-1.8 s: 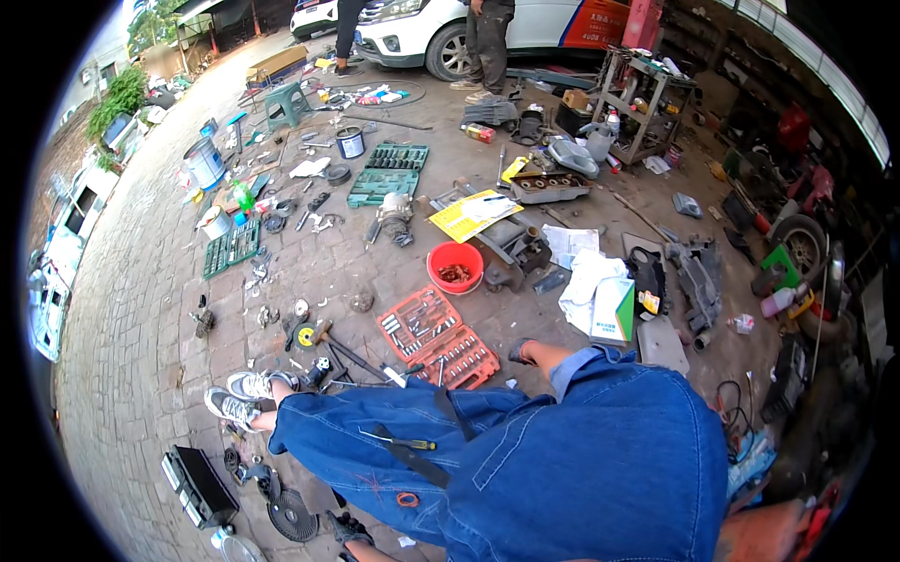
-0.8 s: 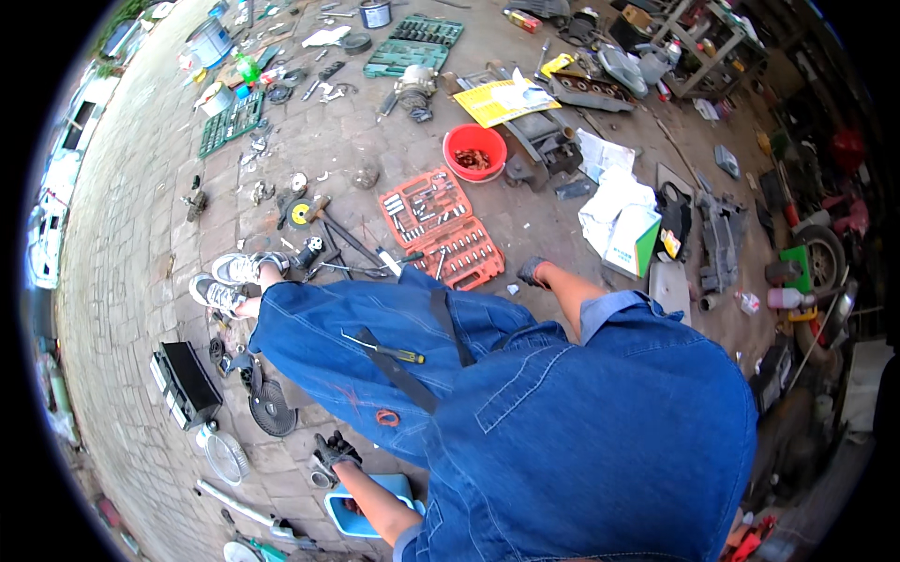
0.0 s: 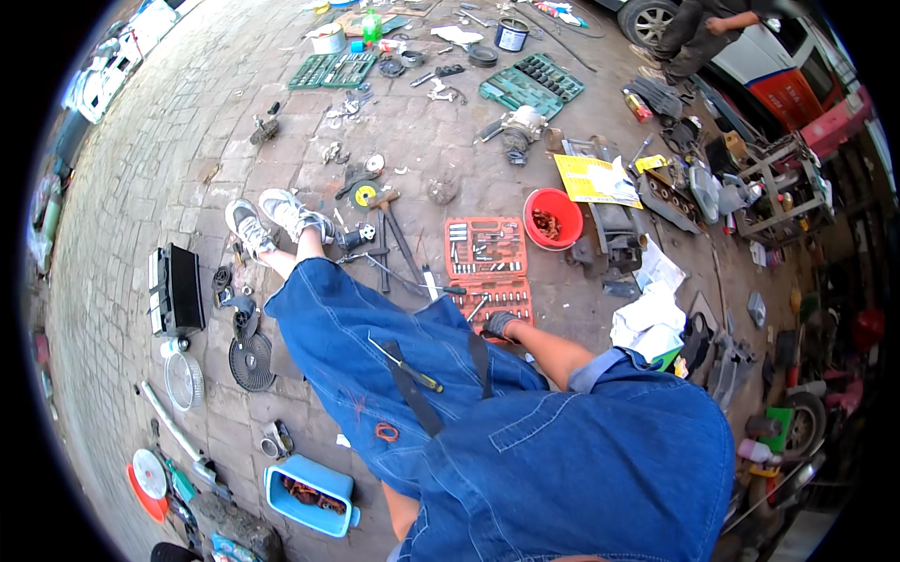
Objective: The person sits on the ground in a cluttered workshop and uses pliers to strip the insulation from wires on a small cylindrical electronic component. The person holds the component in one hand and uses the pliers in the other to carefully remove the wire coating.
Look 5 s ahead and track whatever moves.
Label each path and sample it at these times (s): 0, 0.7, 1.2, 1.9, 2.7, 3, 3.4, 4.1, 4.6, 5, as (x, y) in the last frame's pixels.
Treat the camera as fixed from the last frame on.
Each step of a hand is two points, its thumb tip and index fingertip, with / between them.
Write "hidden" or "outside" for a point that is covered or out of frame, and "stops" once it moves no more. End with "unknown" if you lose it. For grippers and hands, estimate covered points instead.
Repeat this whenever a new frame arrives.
small cylindrical motor rotor with copper windings: hidden hidden hidden hidden (398, 366) (398, 367) (399, 367) (389, 384) (394, 374) (391, 366)
left hand: (342, 426)/(358, 433) (337, 367)/(353, 377) (343, 425)/(358, 434) (327, 350)/(342, 351) (434, 378)/(410, 348) (433, 378)/(412, 347) (419, 393)/(397, 357) (410, 398)/(390, 378) (413, 388)/(401, 372) (408, 382)/(402, 360)

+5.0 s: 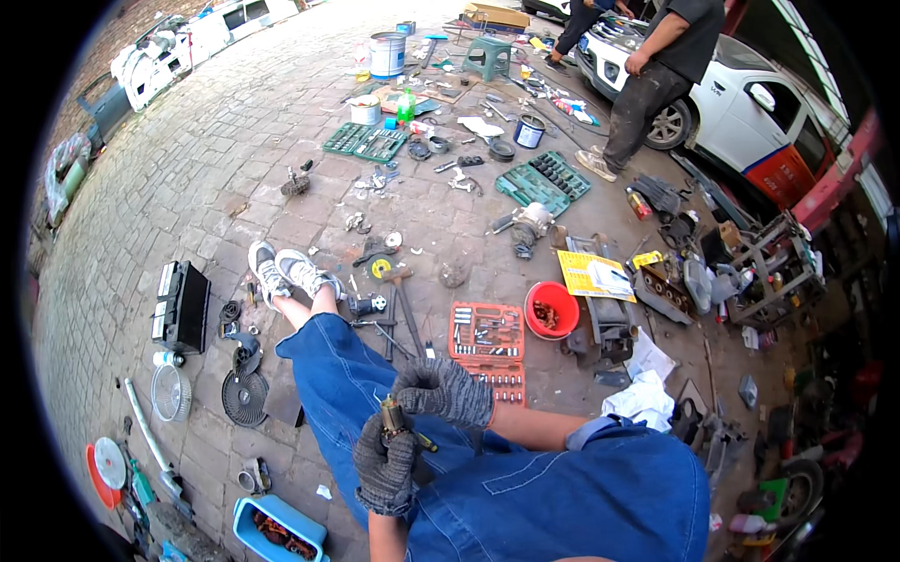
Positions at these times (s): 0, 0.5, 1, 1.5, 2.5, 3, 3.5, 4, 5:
small cylindrical motor rotor with copper windings: (392, 417) (404, 404) (416, 390) (418, 392) (365, 410) (304, 441) (272, 436) (258, 416) (267, 390)
left hand: (407, 431)/(402, 415) (417, 416)/(414, 402) (441, 408)/(420, 387) (456, 421)/(425, 399) (383, 424)/(381, 408) (329, 434)/(333, 432) (292, 425)/(294, 419) (265, 421)/(279, 406) (281, 387)/(287, 389)
right hand: (402, 397)/(393, 391) (407, 394)/(401, 413) (409, 349)/(397, 381) (407, 351)/(398, 383) (647, 191)/(595, 181) (617, 195)/(582, 198) (485, 244)/(473, 257) (451, 324)/(456, 323) (490, 273)/(502, 271)

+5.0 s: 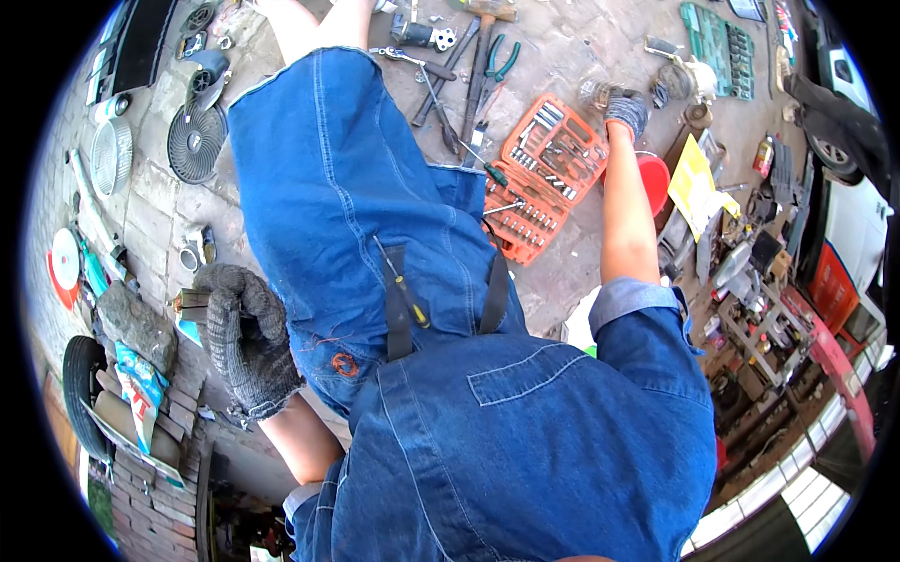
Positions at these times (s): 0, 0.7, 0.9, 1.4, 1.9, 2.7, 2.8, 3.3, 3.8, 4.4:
small cylindrical motor rotor with copper windings: (194, 303) (201, 301) (208, 298) (237, 333) (407, 422) (421, 446) (403, 441) (344, 433) (356, 421) (355, 419)
long-nose pliers with green handles: (492, 77) (494, 74) (501, 81) (550, 155) (424, 416) (457, 451) (445, 485) (405, 526) (391, 532) (386, 531)
left hand: (218, 293)/(228, 275) (229, 289)/(235, 270) (238, 287)/(244, 269) (273, 337)/(284, 307) (448, 454)/(468, 419) (448, 477)/(461, 438) (436, 462)/(431, 434) (371, 449)/(358, 424) (383, 449)/(374, 409) (378, 443)/(370, 414)
right hand: (611, 88)/(624, 96) (499, 63)/(514, 74) (515, 63)/(529, 74) (594, 141)/(584, 143) (474, 407)/(470, 358) (512, 432)/(479, 392) (513, 450)/(473, 410) (505, 445)/(483, 415) (504, 476)/(491, 456) (487, 462)/(467, 443)

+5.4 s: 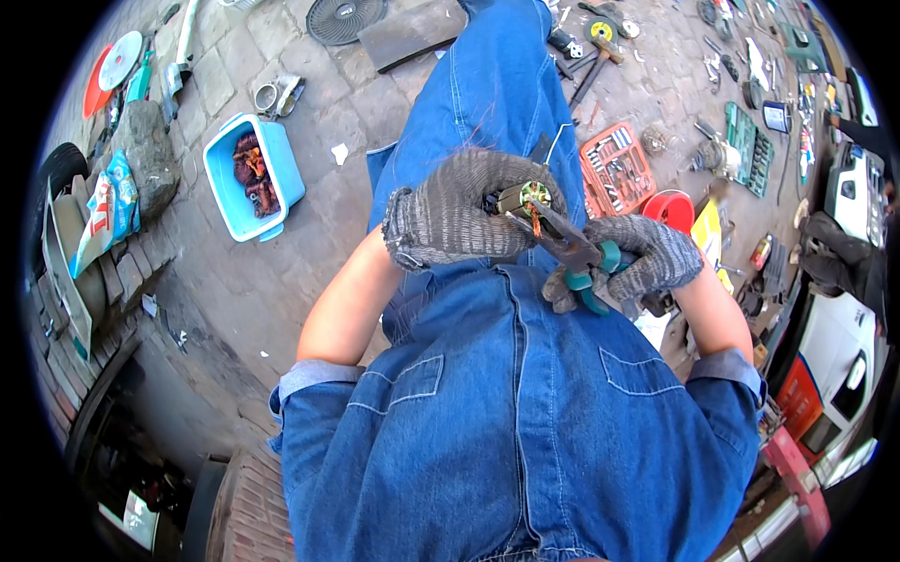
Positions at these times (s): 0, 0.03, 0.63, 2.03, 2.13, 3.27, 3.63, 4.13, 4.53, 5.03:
small cylindrical motor rotor with copper windings: (522, 198) (522, 197) (514, 181) (570, 122) (562, 122) (598, 263) (590, 267) (598, 275) (600, 276) (617, 261)
long-nose pliers with green handles: (581, 257) (581, 256) (592, 196) (579, 148) (572, 148) (621, 225) (610, 224) (610, 228) (617, 227) (625, 215)
small white scrap of paper: hidden hidden hidden hidden hidden (675, 181) (651, 183) hidden hidden hidden
left hand: (535, 262)/(552, 205) (538, 258)/(553, 202) (547, 212)/(557, 215) (566, 154)/(578, 131) (559, 153)/(572, 131) (611, 289)/(616, 255) (592, 288)/(611, 256) (592, 291)/(613, 258) (597, 293)/(621, 258) (613, 274)/(629, 240)
right hand: (618, 304)/(563, 256) (617, 304)/(563, 256) (593, 235)/(576, 192) (573, 294)/(566, 296) (557, 295)/(553, 298) (669, 214)/(680, 194) (650, 210)/(657, 197) (650, 205)/(654, 176) (652, 213)/(658, 166) (675, 171)/(672, 168)

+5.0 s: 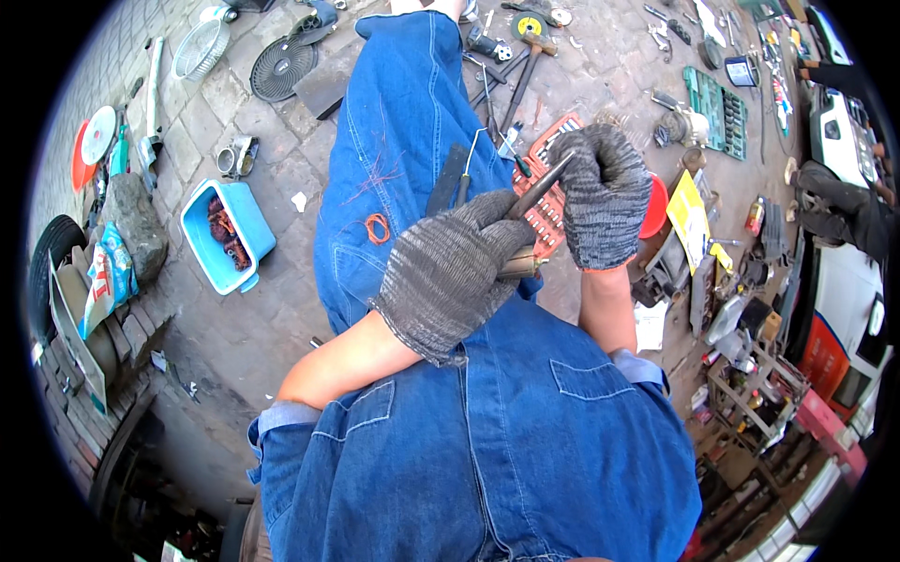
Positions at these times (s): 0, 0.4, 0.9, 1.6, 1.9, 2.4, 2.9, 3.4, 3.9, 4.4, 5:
small cylindrical motor rotor with copper windings: (519, 263) (488, 265) (462, 233) (378, 163) (339, 180) (351, 201) (366, 207) (374, 204) (378, 214) (397, 212) (399, 216)
long-nose pliers with green handles: (517, 211) (524, 219) (500, 228) (514, 198) (496, 241) (456, 237) (439, 256) (468, 238) (470, 239) (469, 254) (488, 256)
left hand: (519, 277)/(527, 236) (502, 291)/(518, 257) (498, 266)/(503, 249) (416, 184)/(419, 151) (371, 207)/(380, 172) (368, 241)/(376, 195) (376, 237)/(384, 202) (390, 206)/(384, 157) (401, 225)/(408, 201) (371, 238)/(378, 218) (377, 226)/(381, 192)
right hand: (574, 146)/(572, 143) (606, 139)/(589, 134) (672, 102)/(653, 124) (486, 268)/(462, 219) (507, 320)/(468, 264) (482, 308)/(458, 270) (460, 310)/(445, 296) (470, 271)/(449, 236) (479, 271)/(451, 235) (491, 299)/(461, 271) (493, 329)/(475, 299)

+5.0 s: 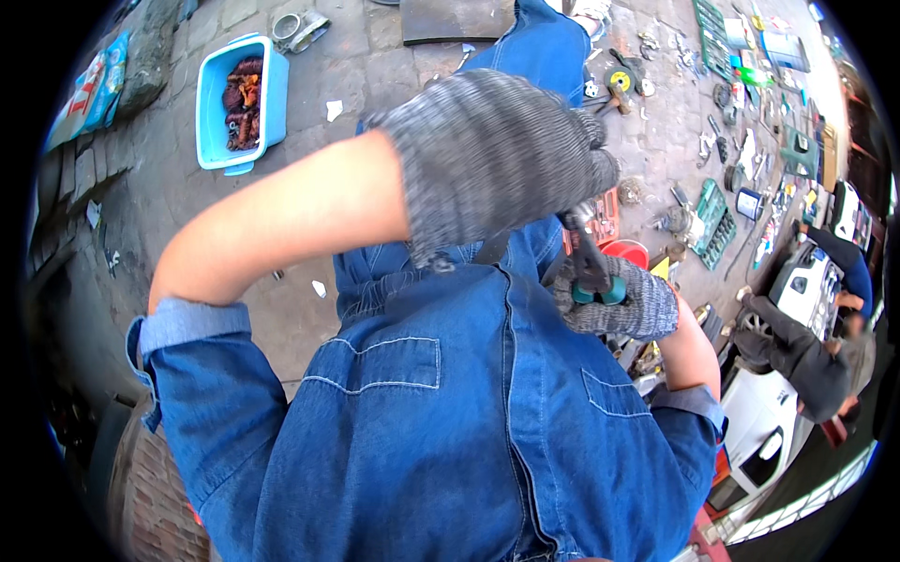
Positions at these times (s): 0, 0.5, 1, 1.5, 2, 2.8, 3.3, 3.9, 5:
small cylindrical motor rotor with copper windings: (535, 200) (535, 204) (533, 202) (526, 226) (544, 158) outside (446, 10) (422, 15) (453, 16)
long-nose pliers with green handles: (591, 274) (579, 265) (575, 256) (577, 274) (574, 217) (515, 29) (528, 107) (495, 124) (512, 133)
left hand: (543, 206)/(567, 181) (502, 221)/(511, 181) (511, 232)/(517, 201) (529, 272)/(555, 228) (570, 119)/(571, 155) outside outside outside outside
right hand: (570, 334)/(558, 303) (562, 282)/(563, 261) (570, 270)/(564, 232) (564, 288)/(559, 257) (549, 234)/(558, 210) (476, 64)/(483, 78) (509, 141)/(515, 94) (473, 191)/(450, 146) (502, 203)/(472, 191)

